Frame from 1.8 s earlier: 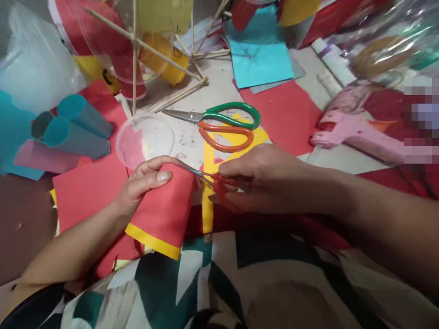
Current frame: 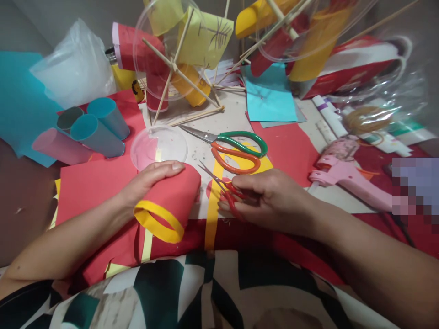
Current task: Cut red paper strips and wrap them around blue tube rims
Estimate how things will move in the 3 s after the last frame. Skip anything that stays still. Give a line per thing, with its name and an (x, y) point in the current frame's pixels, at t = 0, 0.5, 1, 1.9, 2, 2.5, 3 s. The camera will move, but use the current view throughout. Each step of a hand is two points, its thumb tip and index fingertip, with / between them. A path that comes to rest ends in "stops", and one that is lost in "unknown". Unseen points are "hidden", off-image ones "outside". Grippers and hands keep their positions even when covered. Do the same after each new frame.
red paper tube with yellow rim: (168, 203) (158, 173) (192, 186) (203, 181) (205, 181) (206, 184) (214, 189)
small red-handled scissors: (225, 188) (249, 182) (273, 297) (281, 182) (281, 181) (288, 170) (296, 162)
left hand: (186, 166)/(193, 179) (160, 145)/(182, 159) (176, 158)/(186, 164) (181, 159)/(192, 166) (183, 161)/(191, 167) (201, 202)/(188, 148) (209, 216)/(197, 165)
right hand: (228, 201)/(252, 204) (225, 196)/(247, 200) (227, 306)/(219, 252) (244, 217)/(239, 200) (249, 215)/(241, 202) (297, 188)/(242, 189) (313, 173)/(255, 191)

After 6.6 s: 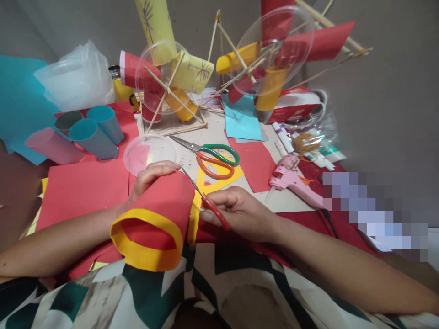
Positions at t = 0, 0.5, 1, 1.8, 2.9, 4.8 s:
red paper tube with yellow rim: (154, 221) (164, 223) (157, 221) (155, 218) (193, 188) (159, 205)
left hand: (174, 206)/(167, 171) (176, 214)/(172, 174) (180, 209)/(176, 174) (181, 205)/(176, 173) (188, 212)/(193, 177) (166, 167)/(176, 173)

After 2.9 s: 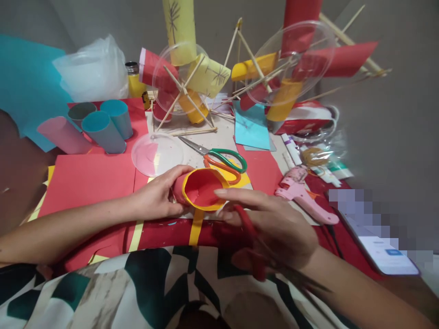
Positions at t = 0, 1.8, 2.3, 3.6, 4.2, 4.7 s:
red paper tube with yellow rim: (200, 189) (165, 203) (168, 208) (173, 213) (165, 218) (161, 219)
left hand: (193, 212)/(201, 178) (175, 165)/(184, 173) (184, 170)/(196, 181) (190, 177)/(198, 187) (186, 180)/(192, 189) (184, 181)/(188, 189)

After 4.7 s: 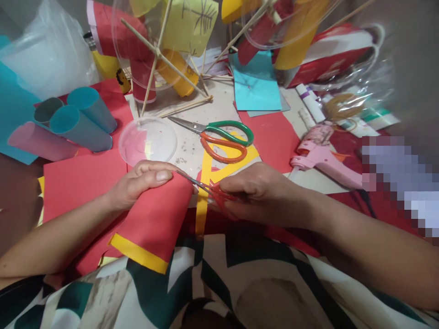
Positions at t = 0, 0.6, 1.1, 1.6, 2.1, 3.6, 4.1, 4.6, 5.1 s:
red paper tube with yellow rim: (154, 221) (155, 226) (149, 222) (140, 198) (159, 182) (189, 167) (175, 164) (172, 172) (191, 223)
small red-handled scissors: (214, 193) (213, 195) (213, 188) (215, 182) (239, 160) (264, 170) (255, 162) (267, 158) (220, 238)
left hand: (172, 175)/(182, 180) (177, 181)/(187, 186) (175, 176)/(190, 187) (155, 137)/(178, 157) (156, 148)/(180, 165) (209, 197)/(193, 134) (193, 193)/(178, 133) (179, 198)/(163, 144) (252, 289)/(239, 244)
right hand: (219, 200)/(239, 206) (221, 204)/(242, 208) (220, 198)/(243, 205) (207, 197)/(241, 197) (207, 180)/(225, 184) (243, 216)/(211, 144) (252, 178)/(253, 168) (252, 173)/(261, 169) (221, 251)/(245, 251)

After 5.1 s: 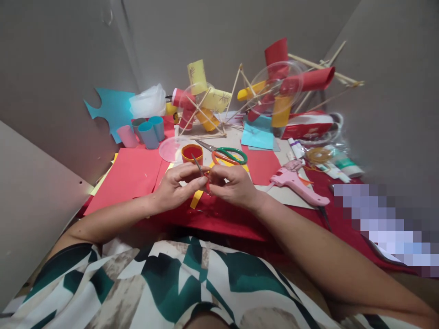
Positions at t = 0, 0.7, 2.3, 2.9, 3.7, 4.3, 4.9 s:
red paper tube with yellow rim: (192, 155) (192, 155) hidden (203, 134) (224, 153) (221, 155) (242, 138)
small red-handled scissors: (204, 177) (213, 186) hidden (259, 150) (259, 150) (259, 150) hidden
left hand: (209, 183)/(211, 175) (215, 187)/(209, 190) unknown
right hand: (204, 187)/(216, 190) (217, 207)/(218, 206) (248, 136)/(252, 134) (236, 129)/(226, 136) (252, 130)/(232, 140) (250, 128)/(228, 135) (262, 128)/(249, 133)

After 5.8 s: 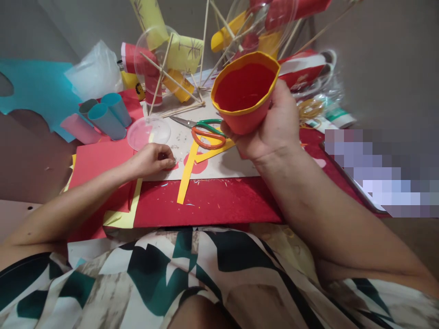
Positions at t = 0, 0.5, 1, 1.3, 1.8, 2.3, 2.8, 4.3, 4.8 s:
red paper tube with yellow rim: (245, 93) (245, 94) (243, 95) (244, 96) (241, 99) (241, 100) (235, 101) (242, 111) (242, 110)
long yellow paper strip: (187, 175) (187, 175) (187, 175) (187, 175) (183, 177) (181, 178) (196, 147) hidden hidden
round red paper scrap: (198, 164) (198, 164) (198, 164) (198, 164) (198, 164) (199, 166) (187, 152) hidden hidden
left hand: (177, 163)/(172, 166) (176, 170)/(179, 167) (178, 160)/(178, 162) (187, 165)/(187, 161) (185, 164)/(186, 166) (201, 175)/(191, 158) (183, 157)/(187, 158) unknown
right hand: (266, 73)/(246, 84) (265, 76)/(243, 84) (274, 62)/(242, 86) (264, 72)/(242, 85) (275, 60)/(239, 89) (263, 70)/(240, 84) (266, 62)/(241, 86) (238, 93)/(226, 108) (243, 98)/(222, 106)

